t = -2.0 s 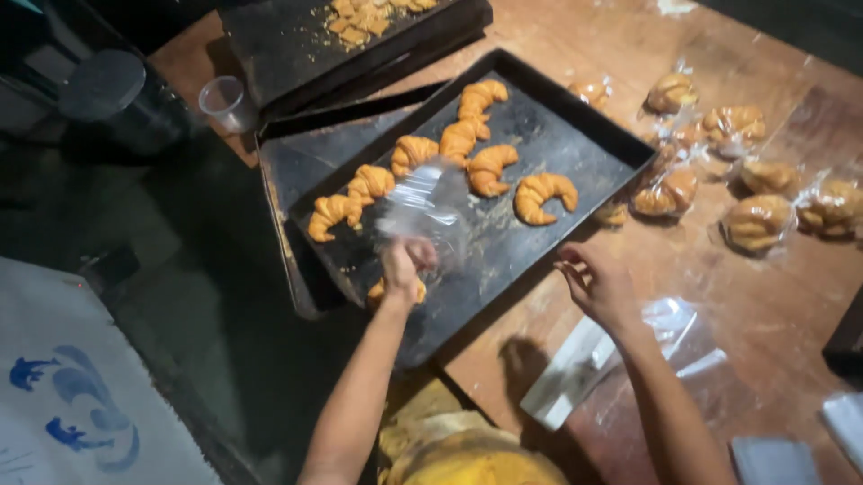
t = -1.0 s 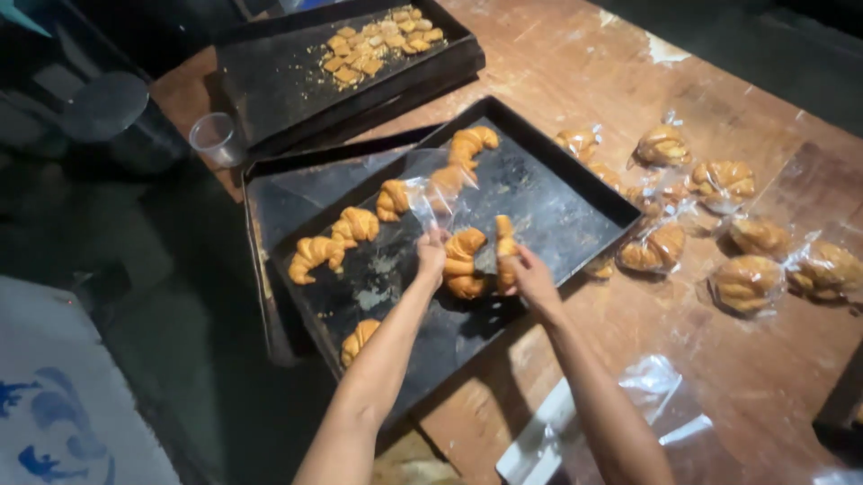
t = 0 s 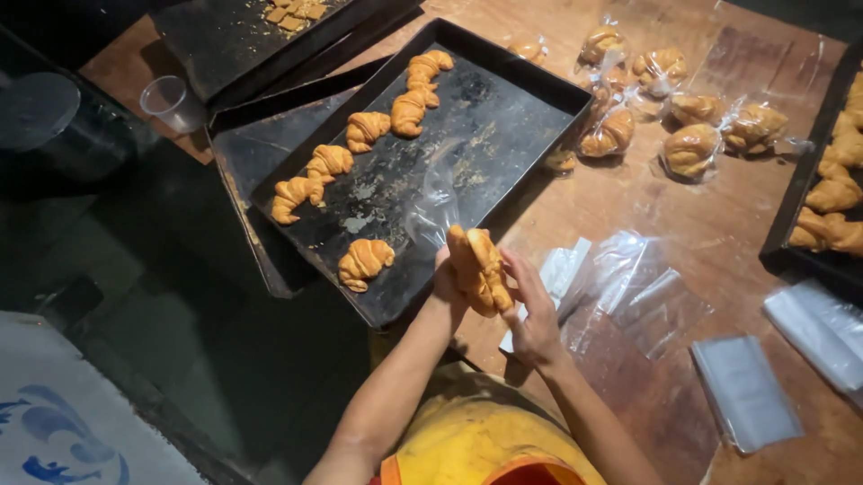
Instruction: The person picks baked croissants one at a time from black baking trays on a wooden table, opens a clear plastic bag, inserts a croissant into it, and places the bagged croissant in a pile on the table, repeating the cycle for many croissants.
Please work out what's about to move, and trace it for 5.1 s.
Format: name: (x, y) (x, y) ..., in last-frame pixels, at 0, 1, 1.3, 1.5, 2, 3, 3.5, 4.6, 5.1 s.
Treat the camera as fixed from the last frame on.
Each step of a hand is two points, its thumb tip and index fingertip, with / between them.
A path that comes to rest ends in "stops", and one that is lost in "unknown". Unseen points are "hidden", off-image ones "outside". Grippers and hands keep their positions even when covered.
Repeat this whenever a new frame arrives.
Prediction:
golden croissant: (465, 267) (530, 296) (529, 292) (534, 295) (552, 282) (533, 273) (548, 285) hidden hidden
golden croissant: (489, 269) (546, 282) (538, 280) (538, 281) (554, 273) (535, 270) (544, 277) hidden hidden
clear plastic bag: (436, 206) (505, 228) (504, 250) (514, 247) (540, 244) (545, 284) (560, 286) hidden hidden
left hand: (456, 230)/(483, 234) (482, 224)/(479, 221) (489, 244)/(492, 241) (488, 245)/(489, 240) (535, 288)/(536, 281) (578, 376)/(592, 362) (550, 290)/(550, 251) unknown
right hand: (505, 296)/(509, 248) (539, 328)/(561, 283) (527, 321)/(547, 278) (528, 318)/(553, 278) (544, 312)/(569, 276) (520, 308)/(564, 279) (552, 308)/(574, 275) (588, 349)/(585, 343) (539, 345)/(534, 350)

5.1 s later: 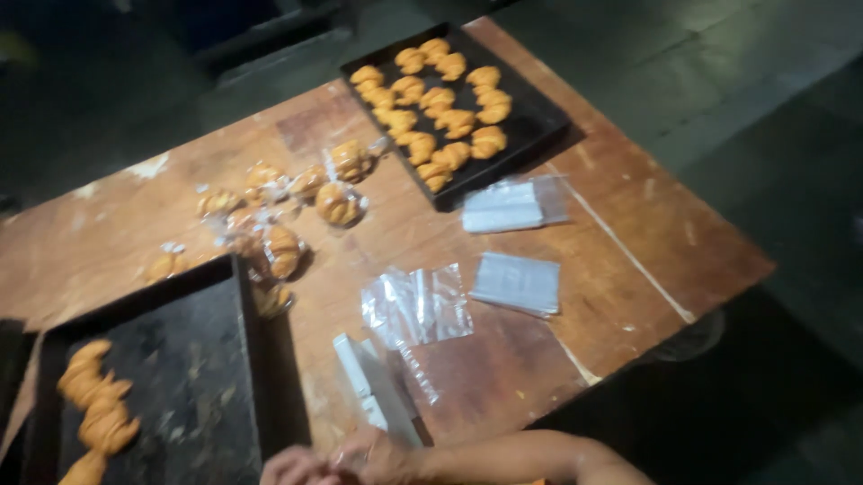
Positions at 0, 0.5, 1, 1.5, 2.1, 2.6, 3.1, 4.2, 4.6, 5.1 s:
golden croissant: hidden outside outside outside outside (359, 456) (303, 424) (328, 407) (275, 234) (334, 237)
clear plastic bag: hidden outside outside outside outside (359, 454) (310, 423) (328, 407) (285, 234) (337, 234)
clear plastic bag: hidden hidden hidden hidden hidden (375, 313) (375, 313) (375, 313) (369, 316) (341, 349)
left hand: outside/(317, 465) (383, 482)/(380, 437) outside/(382, 480) outside (357, 468)/(349, 477) (366, 424)/(363, 429) (333, 392)/(329, 392) (278, 381)/(277, 369) (285, 330)/(281, 319) (316, 409)/(291, 388)
right hand: (334, 473)/(340, 475) (334, 457)/(326, 447) (378, 478)/(349, 477) (390, 472)/(405, 478) (419, 356)/(423, 358) (361, 417)/(333, 396) (349, 390)/(362, 400) (432, 378)/(432, 374) (371, 326)/(382, 293) (364, 333)/(353, 329)

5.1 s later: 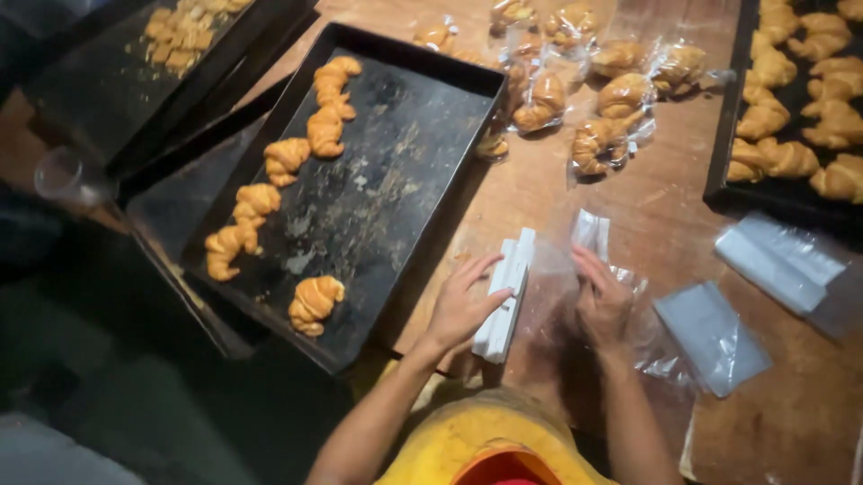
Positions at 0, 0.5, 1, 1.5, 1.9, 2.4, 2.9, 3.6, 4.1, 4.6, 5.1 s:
golden croissant: (326, 128) (326, 128) (326, 128) (325, 102) (360, 159) (354, 254) (326, 253) (345, 283) (368, 283) (470, 284) (407, 317)
golden croissant: (334, 78) (334, 78) (334, 78) (334, 78) (376, 110) (369, 210) (353, 208) (345, 270) (380, 262) (484, 262) (422, 292)
clear plastic bag: (569, 269) (473, 305) (382, 210) (378, 93) (378, 123) (349, 186) (255, 210) (264, 232) (275, 250) (276, 229) (281, 298)
left hand: (507, 293)/(502, 258) (468, 307)/(438, 311) (335, 214)/(348, 228) (325, 102)/(308, 85) (340, 126)/(342, 135) (315, 216)/(333, 204) (293, 244)/(305, 231) (306, 261)/(322, 244) (325, 258)/(348, 240) (274, 260)/(268, 255) (265, 280)/(258, 270)
right hand: (585, 267)/(580, 256) (481, 312)/(491, 275) (498, 261)/(497, 256) (496, 263)/(504, 223) (481, 227)/(496, 193) (379, 217)/(362, 172) (348, 227)/(368, 186) (355, 294)/(343, 264) (350, 350)/(378, 269) (467, 324)/(492, 269) (405, 356)/(417, 294)

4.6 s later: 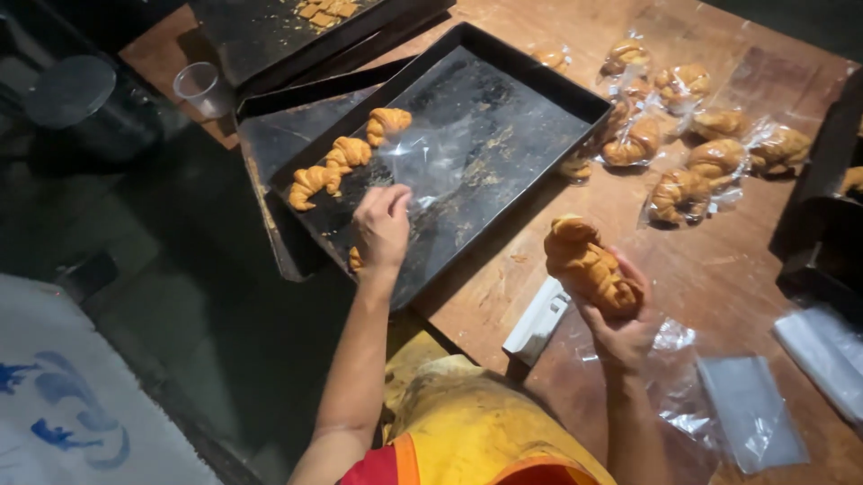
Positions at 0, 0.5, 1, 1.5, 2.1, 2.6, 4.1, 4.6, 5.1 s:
golden croissant: (585, 271) (528, 278) (531, 264) (525, 255) (503, 264) (520, 269) hidden hidden hidden
golden croissant: (595, 260) (536, 265) (534, 254) (527, 247) (506, 257) (514, 266) (496, 357) (483, 369) (482, 381)
clear plastic bag: (431, 164) (440, 214) (486, 223) (500, 226) (509, 261) (520, 269) (495, 350) (483, 363) (481, 382)
left hand: (407, 196)/(404, 190) (415, 202)/(416, 190) (476, 218)/(480, 213) (531, 271)/(531, 258) (577, 343)/(590, 336) (501, 278)/(513, 242) (543, 307)/(545, 303) (517, 348)/(546, 295) (521, 378)/(528, 373)
right hand: (580, 303)/(619, 259) (526, 307)/(556, 253) (528, 290)/(555, 250) (537, 280)/(558, 255) (519, 284)/(538, 257) (531, 284)/(570, 256) (519, 337)/(530, 266) (516, 337)/(519, 330) (550, 367)/(549, 318)

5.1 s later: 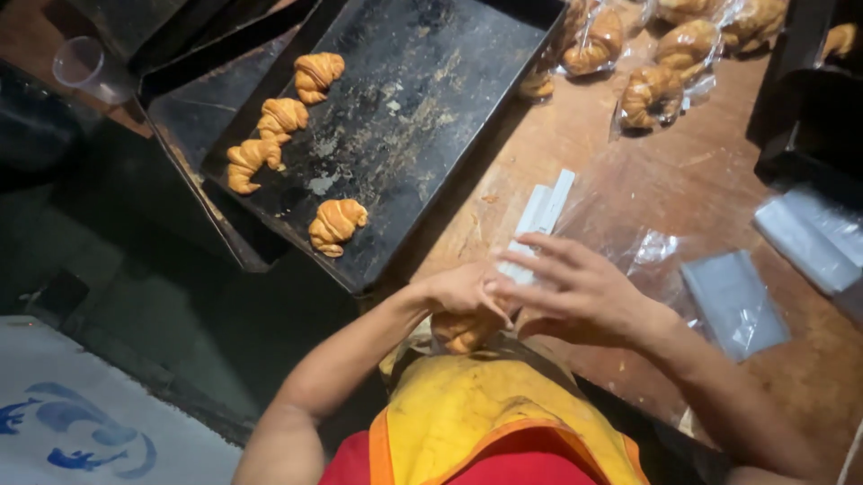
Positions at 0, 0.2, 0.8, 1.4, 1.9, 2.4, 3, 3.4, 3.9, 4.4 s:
golden croissant: (465, 327) (463, 332) (441, 289) (464, 265) (460, 228) (482, 212) (642, 16) stops
clear plastic bag: (467, 326) (466, 331) (453, 297) (467, 263) (463, 229) (483, 212) (641, 18) stops
clear plastic bag: hidden hidden hidden hidden hidden (620, 227) (600, 252) (611, 239) (528, 250) (484, 314)
left hand: (497, 324)/(503, 316) (510, 328)/(521, 317) (525, 336)/(519, 326) (514, 276)/(518, 263) (514, 245)/(520, 239) (517, 180)/(514, 177) (560, 206)/(564, 202) (550, 278)/(559, 267) (512, 259)/(516, 257) (491, 294)/(461, 300)
right hand: (514, 320)/(504, 271) (534, 310)/(499, 284) (536, 323)/(540, 325) (546, 264)/(534, 267) (542, 249)/(529, 262) (604, 300)/(621, 286) (620, 269)/(620, 265) (639, 244)/(624, 226) (570, 257)/(551, 244) (491, 291)/(487, 289)

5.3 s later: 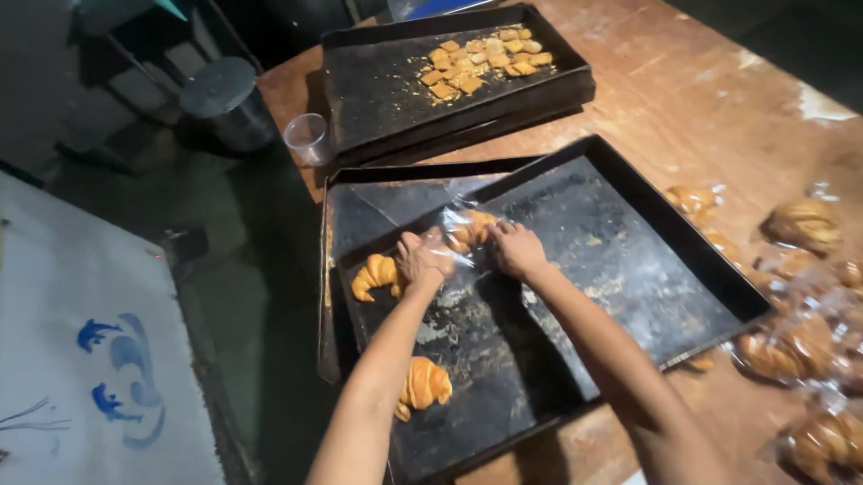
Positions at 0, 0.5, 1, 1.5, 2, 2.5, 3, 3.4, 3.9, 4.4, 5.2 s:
golden croissant: (473, 229) (462, 224) (494, 245) (559, 405) outside outside outside outside outside outside outside
golden croissant: (415, 259) (402, 265) (428, 314) (537, 409) outside outside outside outside outside outside outside
golden croissant: (376, 275) (394, 299) (467, 352) (462, 337) stops
clear plastic bag: (456, 232) (404, 219) (365, 249) (479, 332) (585, 449) outside outside outside outside outside outside
left hand: (443, 248)/(436, 235) (381, 234)/(389, 238) (405, 293)/(420, 287) (525, 400)/(563, 399) (606, 452)/(617, 453) outside outside outside outside outside outside
right hand: (498, 252)/(488, 230) (475, 232)/(477, 185) (482, 271)/(485, 250) outside/(605, 454) outside outside outside outside outside outside outside

